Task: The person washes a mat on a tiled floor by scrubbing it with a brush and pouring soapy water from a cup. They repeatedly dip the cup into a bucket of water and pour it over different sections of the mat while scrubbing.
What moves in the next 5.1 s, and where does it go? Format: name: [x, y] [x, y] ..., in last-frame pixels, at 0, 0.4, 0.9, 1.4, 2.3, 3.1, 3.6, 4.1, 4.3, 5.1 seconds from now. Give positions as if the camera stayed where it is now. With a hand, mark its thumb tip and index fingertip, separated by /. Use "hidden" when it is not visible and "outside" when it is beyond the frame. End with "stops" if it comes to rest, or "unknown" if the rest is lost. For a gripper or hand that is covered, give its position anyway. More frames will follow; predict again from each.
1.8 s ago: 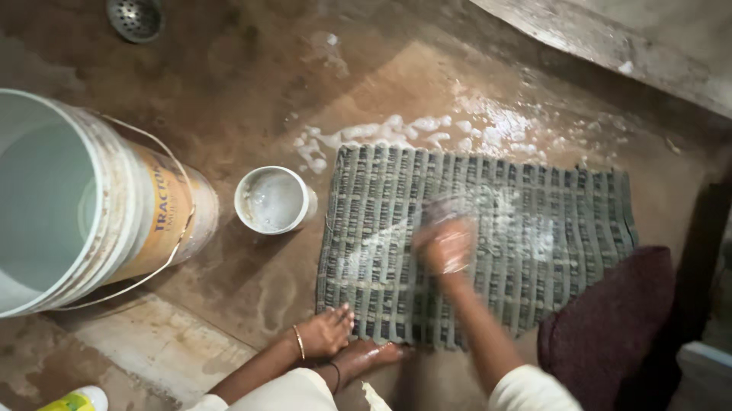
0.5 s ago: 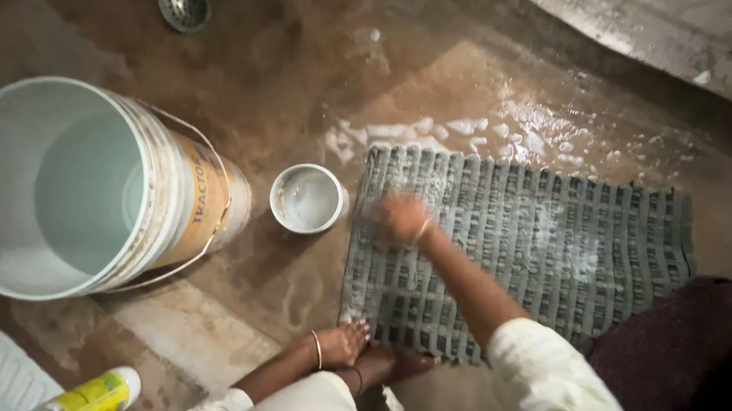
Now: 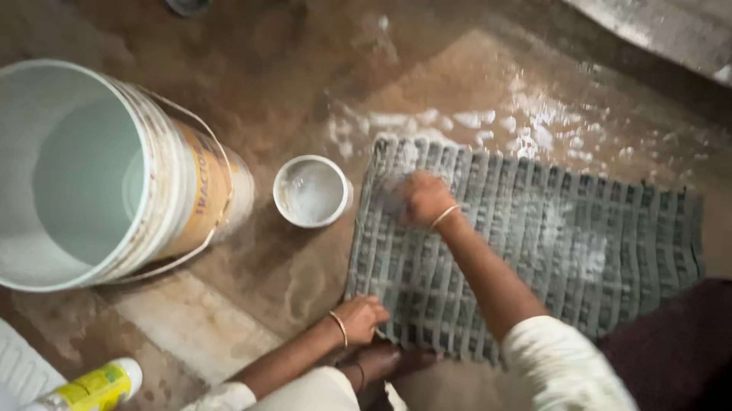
grey-green woven mat: [520, 257] [522, 266] [517, 275] [517, 275] [522, 276] [523, 281] [525, 270] stops
oval scrub brush: [398, 196] [376, 250] [407, 249] [392, 230] [364, 284] [384, 196] [386, 169] [382, 215] [374, 190] [365, 289]
small white plastic cup: [312, 192] [312, 192] [315, 191] [271, 208] stops
left hand: [377, 326]/[378, 323] [385, 333]/[383, 337] [328, 227]/[326, 214] [325, 261]/[322, 252] [366, 334]/[354, 326] [365, 336]/[354, 328] [372, 313]/[385, 291] [373, 326]/[381, 303] [374, 335]/[379, 314] [365, 338]/[369, 321]
right hand: [398, 220]/[395, 197] [389, 269]/[374, 247] [415, 262]/[400, 245] [397, 241]/[392, 229] [379, 280]/[363, 260] [386, 229]/[375, 197] [386, 194]/[377, 169] [386, 235]/[367, 211] [380, 218]/[369, 195] [379, 287]/[357, 274]

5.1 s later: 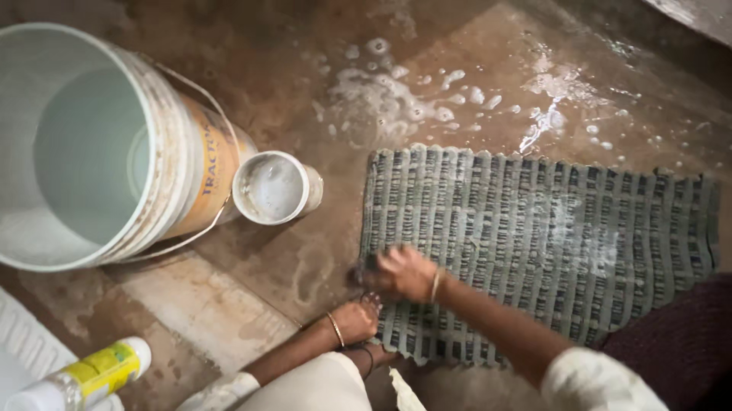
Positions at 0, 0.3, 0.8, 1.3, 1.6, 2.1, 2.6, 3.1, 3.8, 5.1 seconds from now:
grey-green woven mat: [538, 257] [529, 253] [530, 259] [534, 265] [531, 264] [540, 265] [528, 265] [524, 266] [523, 257] [488, 256]
oval scrub brush: [372, 274] [377, 174] [383, 156] [390, 169] [374, 278] [377, 261] [392, 231] [472, 213] [430, 217] [387, 216]
left hand: [370, 321]/[374, 304] [369, 318]/[374, 302] [368, 323]/[373, 308] [370, 320]/[376, 305] [369, 321]/[370, 312] [367, 324]/[369, 313] [367, 320]/[372, 308] [373, 271]/[362, 260] [370, 238]/[356, 227] [352, 256]/[363, 230]
right hand: [386, 273]/[364, 260] [381, 202]/[370, 181] [382, 178]/[376, 155] [392, 197]/[380, 169] [384, 289]/[357, 268] [380, 280]/[361, 257] [393, 244]/[380, 215] [471, 216]/[482, 202] [416, 240]/[429, 209] [387, 231]/[402, 202]

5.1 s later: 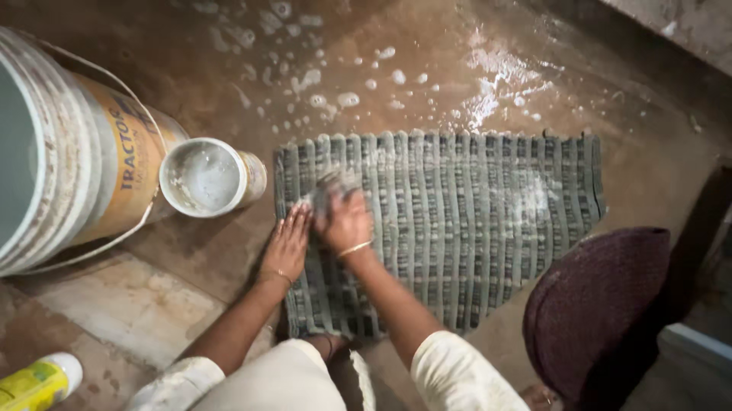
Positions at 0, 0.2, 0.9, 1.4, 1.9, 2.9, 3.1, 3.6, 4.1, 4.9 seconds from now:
grey-green woven mat: [432, 228] [434, 242] [432, 232] [431, 237] [424, 242] [414, 239] [410, 234] [409, 231] [405, 232] [407, 227]
oval scrub brush: [333, 196] [503, 199] [527, 184] [381, 175] [362, 248] [467, 191] [347, 233] [373, 204] [430, 169] [367, 251]
left hand: [300, 241]/[309, 213] [297, 243]/[306, 216] [297, 246]/[305, 220] [301, 251]/[306, 224] [324, 237]/[291, 204] [315, 263]/[313, 266] [310, 262]/[305, 265] stops
right hand: [334, 212]/[347, 182] [475, 199]/[508, 198] [503, 189]/[534, 175] [374, 196]/[379, 186] [373, 263]/[373, 232] [449, 188]/[465, 174] [359, 242]/[357, 210] [383, 209]/[389, 182] [414, 179]/[434, 153] [380, 257]/[373, 229]

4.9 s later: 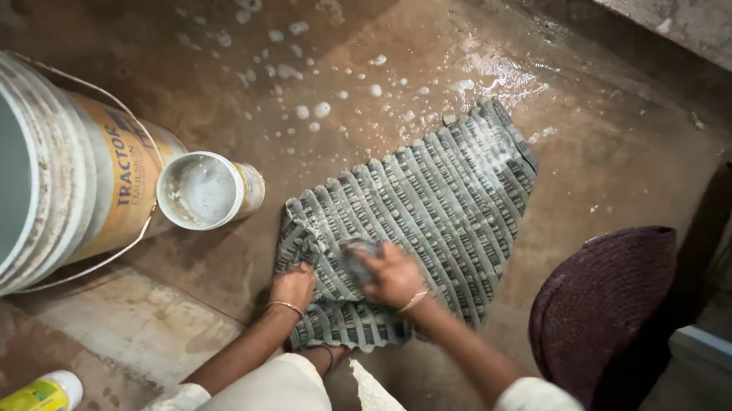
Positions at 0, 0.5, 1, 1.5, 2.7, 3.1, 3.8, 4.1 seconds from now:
grey-green woven mat: [406, 234] [403, 238] [403, 232] [403, 237] [405, 237] [596, 123] [456, 187] [461, 201]
oval scrub brush: [364, 261] [371, 247] [411, 212] [487, 161] [542, 167] outside [611, 210] [407, 235]
left hand: [305, 272]/[301, 277] [303, 274]/[299, 278] [306, 269]/[301, 276] [305, 273]/[301, 275] [326, 224]/[311, 203] [386, 220]/[393, 186] [324, 243]/[324, 225] [335, 238]/[316, 222]
right hand: [377, 267]/[369, 239] [374, 265]/[376, 236] [400, 221]/[418, 197] [456, 174]/[482, 148] [540, 158]/[573, 137] outside [567, 223]/[612, 211] [403, 254]/[406, 224]

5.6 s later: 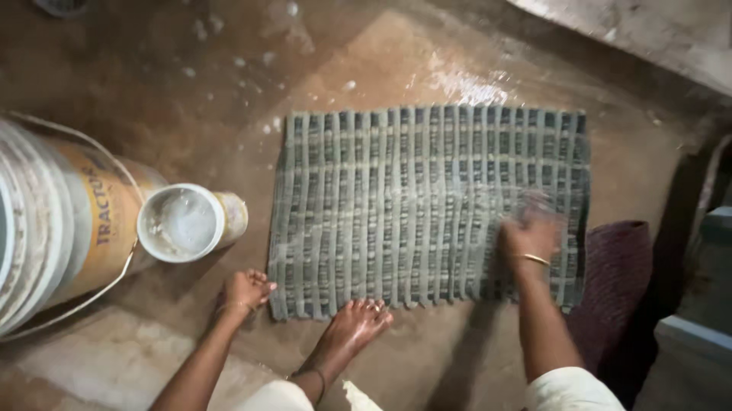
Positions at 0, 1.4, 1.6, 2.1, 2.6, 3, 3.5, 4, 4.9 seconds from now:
grey-green woven mat: [430, 209] [437, 218] [442, 217] [434, 219] [434, 219] [434, 219] [434, 219] [439, 219] [435, 233]
oval scrub brush: [535, 213] [507, 160] [514, 162] [358, 186] [381, 184] [381, 184] [394, 171] [349, 182] [389, 179]
small white plastic cup: [190, 223] [190, 223] [190, 223] [191, 230] [286, 241] [288, 211] [212, 224] stops
left hand: [274, 285]/[266, 278] [283, 279]/[263, 268] [289, 278]/[274, 276] [231, 259]/[193, 235] [278, 283]/[275, 290] [290, 259]/[292, 256] [236, 258]/[236, 244] [309, 328]/[325, 299] [311, 346]/[325, 330]
right hand: [506, 222]/[521, 203] [479, 172]/[499, 162] [486, 167]/[508, 160] [356, 196]/[345, 171] [269, 252]/[255, 246] [312, 178]/[313, 203] [355, 165]/[367, 127] [356, 200]/[342, 176] [373, 189]/[380, 165]

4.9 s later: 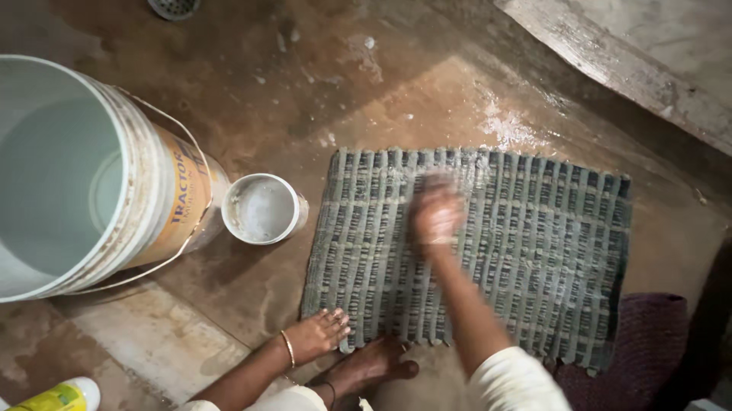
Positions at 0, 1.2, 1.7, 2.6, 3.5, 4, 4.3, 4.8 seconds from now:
oval scrub brush: [433, 192] [370, 195] [341, 207] [331, 191] [347, 147] [374, 153] [371, 211] [338, 184]
left hand: [331, 341]/[345, 327] [332, 340]/[336, 281] stops
right hand: [418, 198]/[429, 177] [360, 203]/[360, 178] [350, 221]/[338, 194] [344, 210]/[328, 184] [344, 175]/[343, 146] [365, 173]/[375, 145] [377, 232]/[369, 208] [348, 194]/[353, 168]

